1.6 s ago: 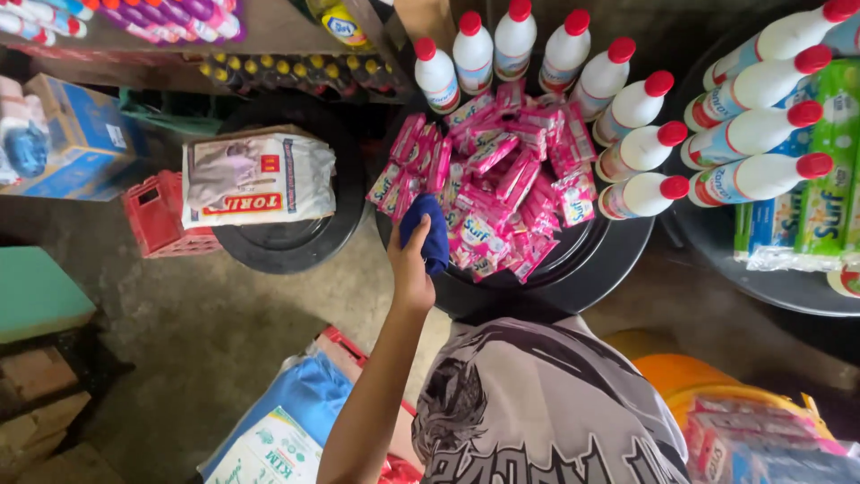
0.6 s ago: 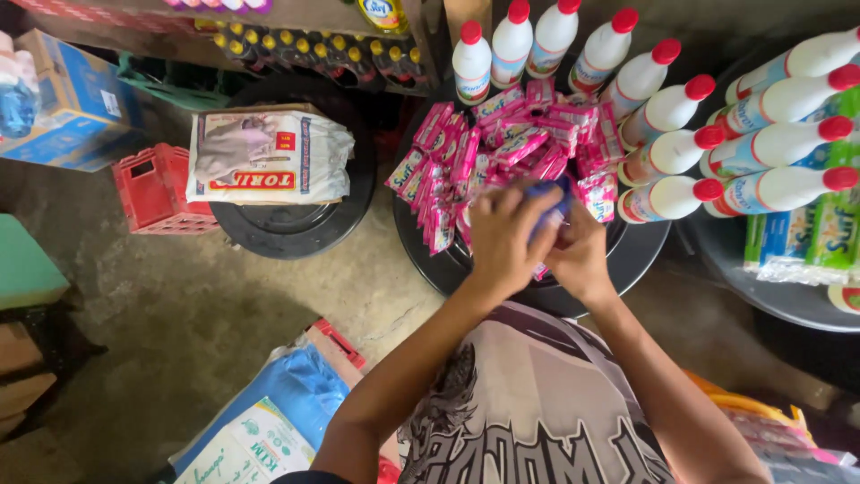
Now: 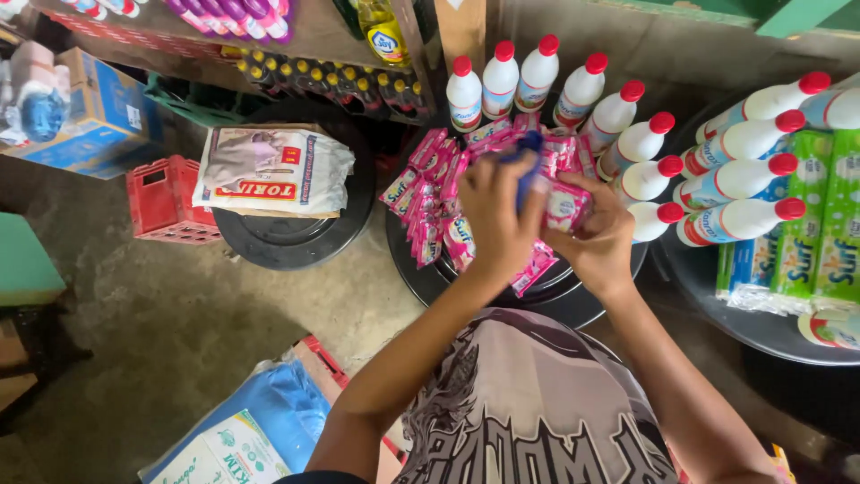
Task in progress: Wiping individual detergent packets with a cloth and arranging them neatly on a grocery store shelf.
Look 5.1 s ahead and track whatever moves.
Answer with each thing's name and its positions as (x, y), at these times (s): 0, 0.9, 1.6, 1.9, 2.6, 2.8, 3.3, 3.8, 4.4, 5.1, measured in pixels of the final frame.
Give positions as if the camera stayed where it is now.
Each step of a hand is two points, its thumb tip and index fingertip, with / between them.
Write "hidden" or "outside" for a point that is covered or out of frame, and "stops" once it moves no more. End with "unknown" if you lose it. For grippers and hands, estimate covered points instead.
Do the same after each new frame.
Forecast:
dark blue cloth: (524, 164) (638, 203) (669, 118) (601, 56) (636, 34) (631, 35) (636, 53) (505, 147) (431, 234) (482, 175)
pink Surf detergent packet: (563, 206) (594, 163) (678, 63) (686, 10) outside outside outside hidden hidden outside
left hand: (544, 183)/(538, 163) (648, 236)/(653, 195) (703, 155)/(684, 88) (642, 58)/(611, 46) (661, 42)/(640, 23) (658, 40)/(632, 23) (665, 55)/(639, 39) (525, 135)/(496, 132) (417, 220)/(413, 213) (505, 205)/(516, 171)
right hand: (545, 231)/(560, 221) (634, 154)/(587, 118) (731, 66)/(678, 49) (654, 63)/(634, 54) outside outside outside (567, 168)/(564, 150) (506, 220)/(512, 223) (497, 163)/(503, 158)

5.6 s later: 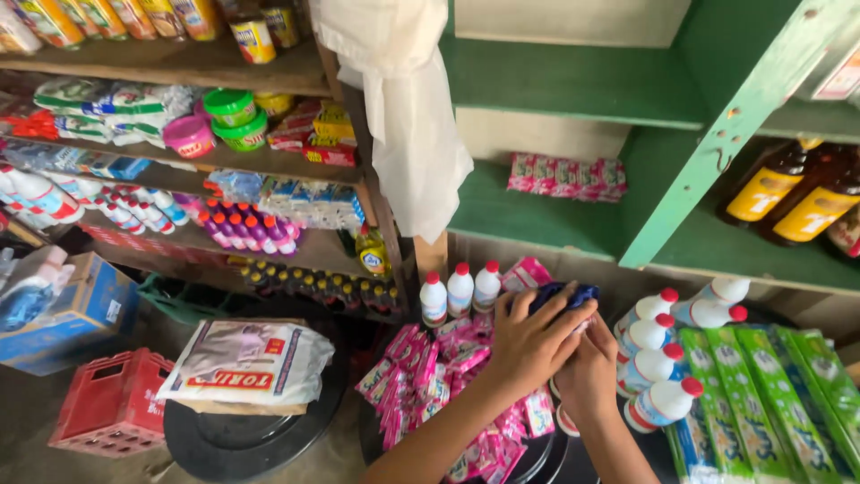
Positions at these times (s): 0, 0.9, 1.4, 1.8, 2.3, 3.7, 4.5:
dark blue cloth: (562, 298) (609, 344) (569, 356) (526, 303) (530, 311) (472, 320) (489, 265)
pink Surf detergent packet: (529, 277) (562, 298) (528, 311) (539, 362) (554, 360) (575, 197) (577, 173)
left hand: (580, 327)/(592, 300) (617, 367)/(621, 334) (586, 381)/(579, 353) (545, 311)/(527, 288) (552, 318)/(538, 310) (482, 309)/(475, 314) (513, 262)/(498, 262)
right hand: (574, 333)/(570, 304) (617, 298)/(566, 267) (580, 291)/(518, 268) (579, 317)/(521, 316) (590, 322)/(560, 327) (583, 207)/(579, 207) (561, 220)/(566, 191)

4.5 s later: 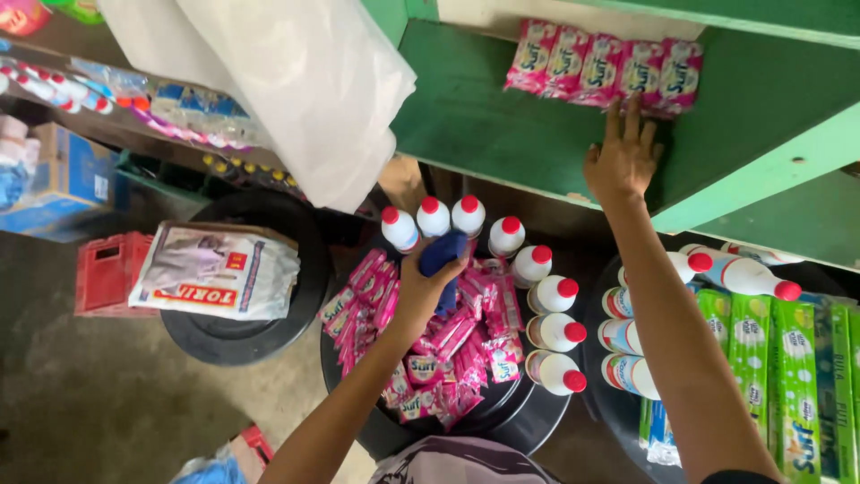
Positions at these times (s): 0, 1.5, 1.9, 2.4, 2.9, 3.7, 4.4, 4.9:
dark blue cloth: (443, 263) (295, 379) (386, 339) (456, 395) (441, 381) (351, 354) (405, 342) (382, 277)
pink Surf detergent packet: hidden (448, 304) (411, 371) (444, 335) (416, 349) (416, 354) (447, 322) (449, 286)
left hand: (478, 263)/(459, 255) (296, 365)/(297, 358) (403, 358)/(401, 324) (458, 415)/(457, 400) (437, 400)/(438, 389) (368, 366)/(360, 343) (400, 335)/(412, 317) (416, 276)/(402, 280)
right hand: (594, 153)/(614, 104) (447, 313)/(446, 294) (447, 326)/(416, 332) (487, 341)/(462, 336) (447, 337)/(430, 365) (424, 319)/(413, 300) (475, 302)/(453, 275) (491, 292)/(497, 280)

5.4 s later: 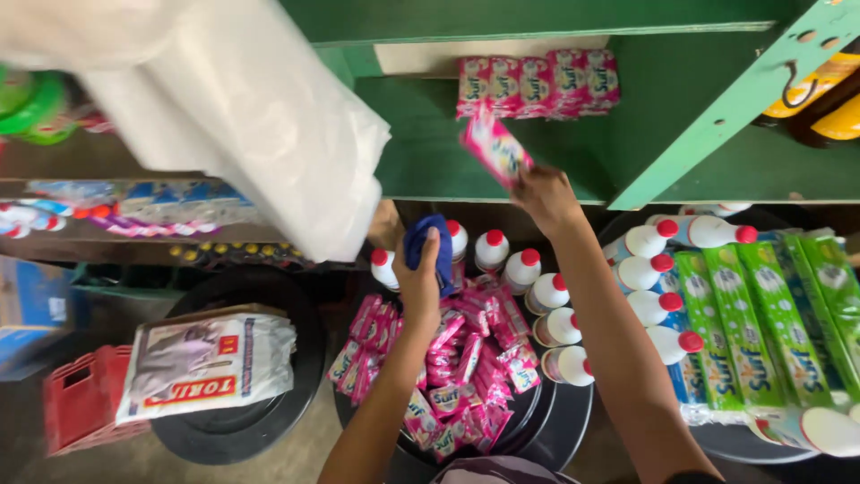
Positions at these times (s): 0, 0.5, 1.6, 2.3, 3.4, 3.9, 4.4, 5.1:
dark blue cloth: (430, 250) (439, 260) (394, 379) (421, 413) (466, 380) (514, 460) (506, 445) (452, 296)
pink Surf detergent packet: (496, 148) (542, 87) hidden hidden hidden hidden hidden hidden
pink Surf detergent packet: hidden hidden hidden (515, 390) (492, 422) (474, 379) (462, 371) (493, 271)
left hand: (442, 222)/(420, 224) (454, 238)/(431, 240) (372, 371)/(382, 370) (431, 407)/(426, 392) (472, 383)/(469, 375) outside/(523, 462) (513, 475)/(508, 450) (482, 285)/(464, 280)
right hand: (526, 169)/(523, 180) (531, 137)/(545, 117) (500, 362)/(501, 345) (491, 394)/(512, 372) (501, 382)/(483, 386) (497, 372)/(465, 386) (488, 350)/(459, 364) (499, 297)/(501, 269)

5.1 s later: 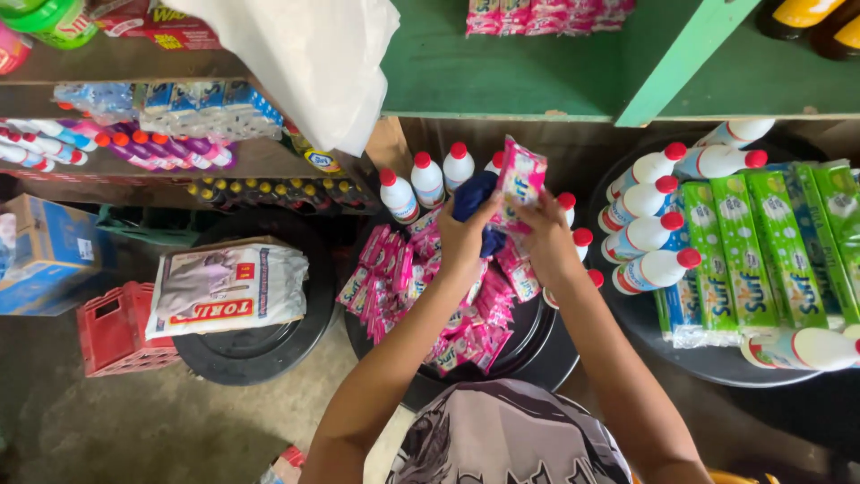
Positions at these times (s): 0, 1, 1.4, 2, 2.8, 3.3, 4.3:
dark blue cloth: (477, 206) (466, 189) (463, 196) (431, 245) (394, 355) (382, 326) (491, 277)
pink Surf detergent packet: (519, 183) outside outside hidden hidden hidden hidden
pink Surf detergent packet: (465, 324) (465, 324) (465, 324) (465, 324) (465, 324) (435, 329) hidden
left hand: (508, 194)/(489, 191) (481, 184)/(467, 176) (478, 194)/(465, 187) (438, 226)/(414, 234) (369, 346)/(386, 344) (391, 326)/(384, 316) (491, 296)/(493, 275)
right hand: (523, 209)/(525, 184) (534, 54)/(532, 20) (525, 38)/outside (522, 186)/(519, 169) (423, 363)/(448, 325) (441, 358)/(446, 313) (480, 329)/(486, 295)

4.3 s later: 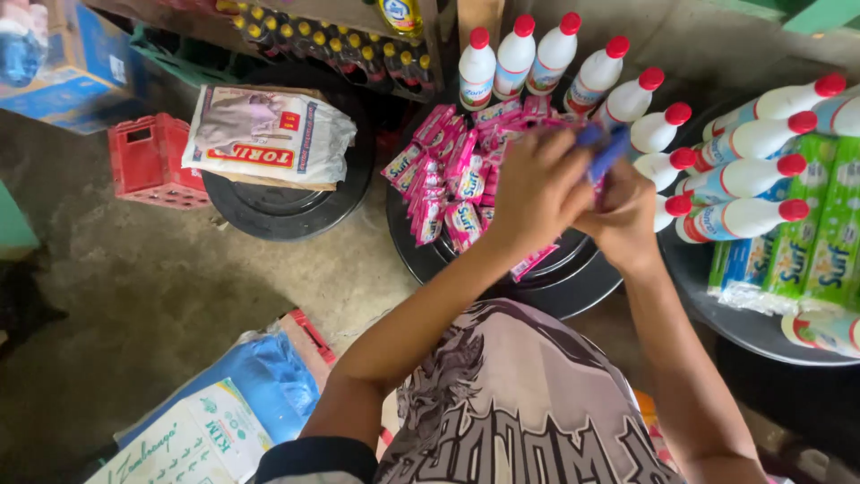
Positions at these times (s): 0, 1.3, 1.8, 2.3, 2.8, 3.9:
dark blue cloth: (603, 149) (546, 213) (503, 121) (559, 158) (582, 55) (507, 140)
pink Surf detergent packet: hidden (549, 142) (545, 150) (558, 79) outside outside
left hand: (595, 172)/(605, 148) (554, 237)/(559, 204) (524, 128)/(509, 87) (556, 115)/(559, 115) (580, 28)/(577, 43) (497, 118)/(508, 131)
right hand: (556, 214)/(577, 177) (601, 126)/(533, 140) (590, 124)/(532, 137) (558, 116)/(564, 56) outside outside

